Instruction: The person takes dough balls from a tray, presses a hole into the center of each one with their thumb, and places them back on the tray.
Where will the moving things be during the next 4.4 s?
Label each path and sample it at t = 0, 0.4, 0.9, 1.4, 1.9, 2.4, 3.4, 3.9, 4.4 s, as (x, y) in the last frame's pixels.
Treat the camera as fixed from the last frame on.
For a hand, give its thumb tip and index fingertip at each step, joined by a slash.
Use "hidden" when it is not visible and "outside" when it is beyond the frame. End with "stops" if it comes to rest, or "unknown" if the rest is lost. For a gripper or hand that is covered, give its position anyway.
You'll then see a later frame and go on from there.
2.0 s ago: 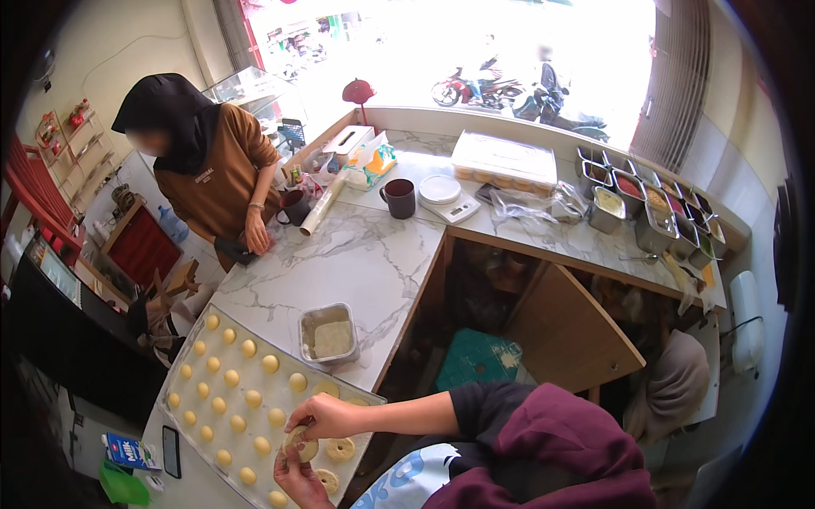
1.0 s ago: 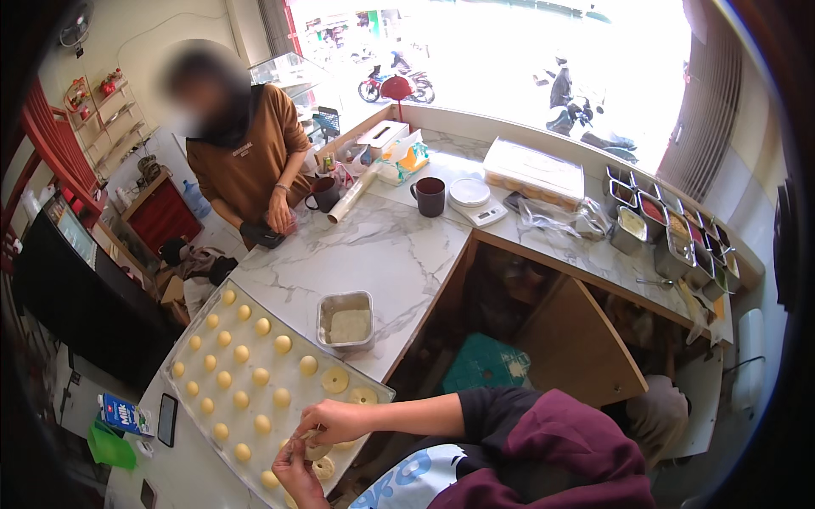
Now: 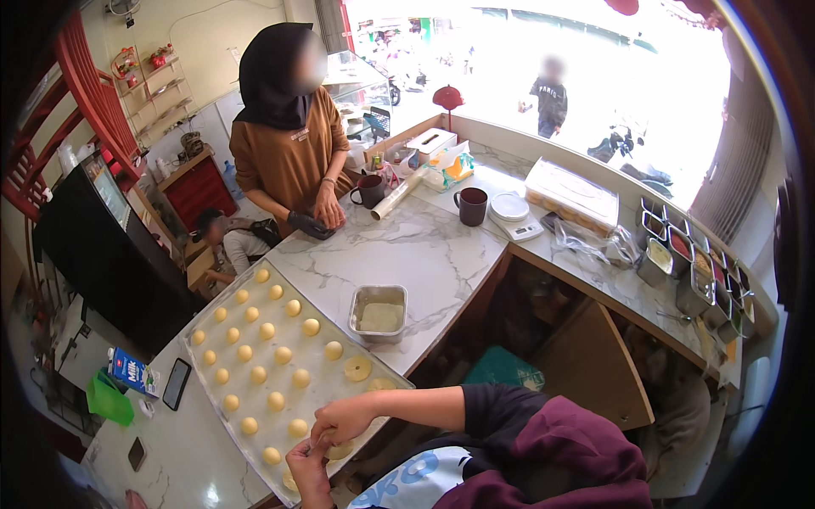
pale yellow dough piece: (326, 447) (335, 448) (335, 448) (327, 441) (326, 431) (316, 435) (329, 437) (325, 432) (334, 394)
left hand: (326, 440)/(324, 440) (332, 439)/(330, 438) (332, 444)/(329, 440) (314, 440)/(314, 435) (317, 434)/(320, 427) (309, 434)/(315, 427) (327, 426)/(329, 423) (318, 424)/(326, 420) (290, 446)/(294, 435)
right hand: (331, 445)/(317, 446) (342, 446)/(325, 449) (342, 447)/(320, 450) (330, 437)/(310, 431) (328, 425)/(314, 413) (330, 423)/(315, 414) (338, 426)/(319, 427) (330, 423)/(309, 407) (338, 390)/(327, 385)

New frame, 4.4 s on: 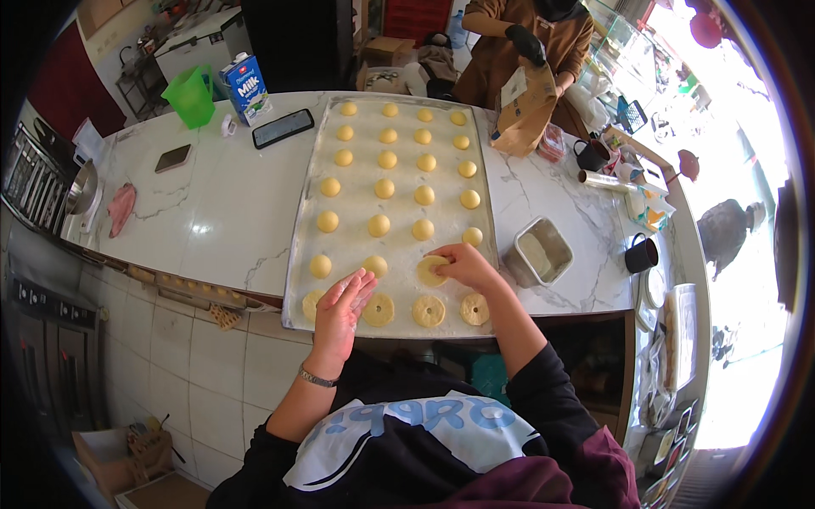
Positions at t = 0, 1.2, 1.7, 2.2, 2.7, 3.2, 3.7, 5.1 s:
pale yellow dough piece: (433, 270) (427, 269) (431, 275) (426, 279) (430, 293) (427, 271) stops
left hand: (356, 280)/(365, 271) (418, 271)/(418, 256) (425, 276)/(422, 268) (410, 270)/(412, 263) (427, 274)/(430, 277) (387, 254)/(389, 255) (379, 275)/(387, 277) (276, 291)/(305, 277)
right hand: (435, 269)/(428, 255) (543, 248)/(542, 241) (440, 276)/(438, 254) (431, 278)/(425, 261) (435, 287)/(428, 269) (430, 269)/(429, 255) (532, 251)/(534, 254) (379, 282)/(373, 256)

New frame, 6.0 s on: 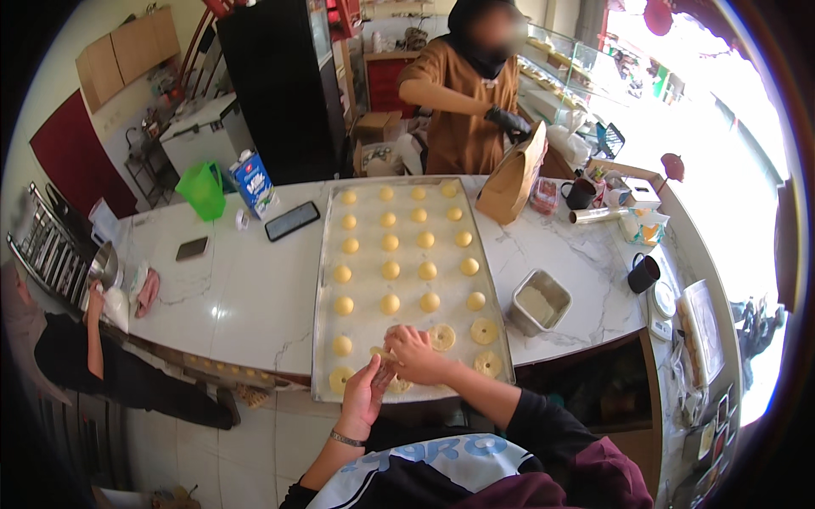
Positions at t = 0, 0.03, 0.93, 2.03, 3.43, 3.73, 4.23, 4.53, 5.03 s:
pale yellow dough piece: (382, 355) (381, 353) (410, 349) (417, 361) (420, 366) (420, 371) (422, 364) (422, 364) (422, 371)
left hand: (372, 358)/(383, 358) (374, 355)/(384, 355) (400, 352)/(394, 337) (405, 348)/(407, 344) (410, 354)/(415, 352) (411, 354)/(418, 354) (412, 350)/(416, 350) (417, 353)/(420, 352) (421, 356)/(421, 353)
right hand: (391, 362)/(389, 345) (391, 364)/(388, 347) (420, 352)/(415, 333) (426, 354)/(419, 341) (430, 354)/(422, 338) (429, 355)/(419, 340) (432, 353)/(419, 338) (430, 357)/(416, 335) (432, 364)/(417, 347)

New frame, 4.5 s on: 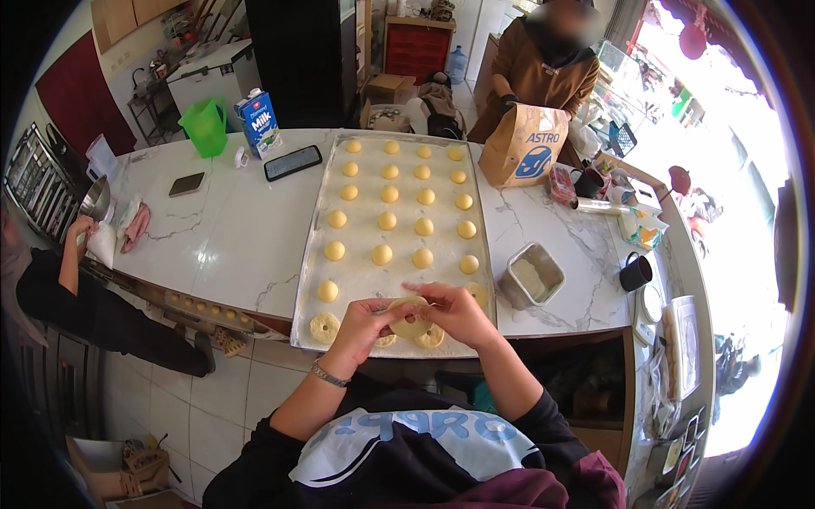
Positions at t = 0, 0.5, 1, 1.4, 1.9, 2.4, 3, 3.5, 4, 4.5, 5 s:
pale yellow dough piece: (409, 317) (408, 325) (411, 317) (408, 314) (401, 317) (391, 286) (383, 289) stops
left hand: (405, 305)/(408, 306) (409, 310)/(409, 307) (403, 306)/(403, 302) (400, 301)/(402, 301) (400, 308)/(402, 310) (339, 296)/(344, 290) (317, 311)/(325, 307) (330, 302)/(353, 300) (240, 326)/(282, 304) (249, 340)/(274, 322) (255, 339)/(276, 323)
right hand: (418, 311)/(406, 287) (419, 320)/(406, 300) (418, 315)/(409, 296) (420, 309)/(408, 291) (414, 323)/(402, 302) (392, 292)/(387, 281) (546, 257)/(545, 257) (519, 281)/(521, 283) (330, 317)/(325, 286) (332, 322)/(323, 290) (350, 287)/(339, 288)

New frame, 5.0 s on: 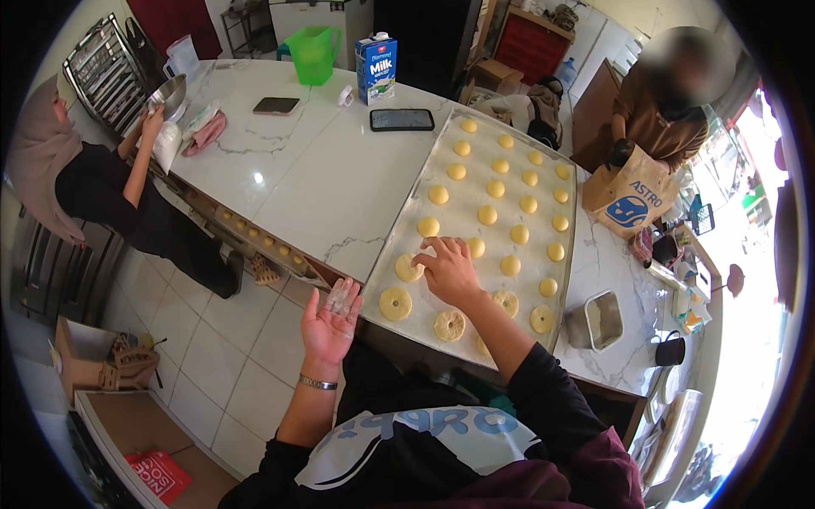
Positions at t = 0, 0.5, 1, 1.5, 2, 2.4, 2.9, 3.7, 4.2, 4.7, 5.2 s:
pale yellow dough piece: (409, 267) (411, 270) (420, 284) (449, 298) (438, 319) (412, 353) (414, 398) (470, 499) outside outside outside
left hand: (313, 291)/(340, 280) (336, 291)/(360, 285) (414, 287)/(420, 285) (445, 299)/(445, 289) (435, 311)/(438, 295) (409, 336)/(415, 323) (412, 373)/(419, 365) (468, 474)/(473, 467) (449, 505)/(454, 496) (458, 505)/(462, 499) (469, 485)/(474, 479)
right hand: (430, 268)/(417, 265) (416, 284)/(415, 266) (423, 307)/(429, 286) (457, 306)/(461, 287) (447, 318)/(452, 293) (419, 353)/(424, 330) (420, 390)/(426, 371) (474, 490)/(484, 476) outside/(455, 507) outside/(469, 508) (477, 501)/(486, 488)

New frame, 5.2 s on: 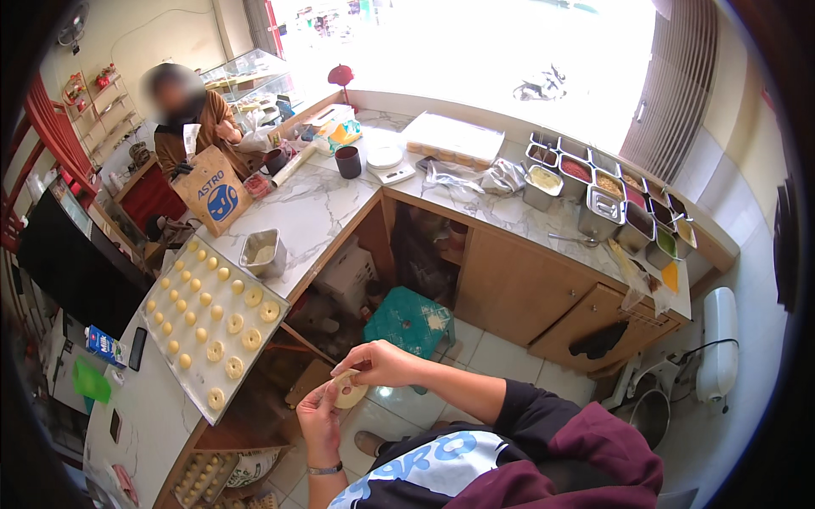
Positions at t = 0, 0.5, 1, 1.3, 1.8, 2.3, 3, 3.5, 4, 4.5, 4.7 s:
pale yellow dough piece: (348, 388) (297, 391) (243, 389) (221, 384) (209, 373) (199, 382) stops
left hand: (332, 387)/(337, 380) (283, 385)/(292, 383) (240, 384)/(253, 383) (219, 380)/(232, 380) (190, 435)/(196, 429) (205, 459)/(209, 453) (199, 361)/(210, 355) (192, 339)/(215, 321) (190, 367)/(202, 354) (191, 376)/(199, 364) (192, 378)/(199, 367)
right hand: (354, 381)/(336, 373) (307, 389)/(287, 380) (256, 378)/(250, 371) (234, 371)/(231, 369) (217, 372)/(213, 372) (212, 310)/(206, 302) (284, 255)/(281, 257) (243, 309)/(238, 285) (248, 311)/(245, 288) (250, 310)/(248, 288) (255, 297)/(252, 282)

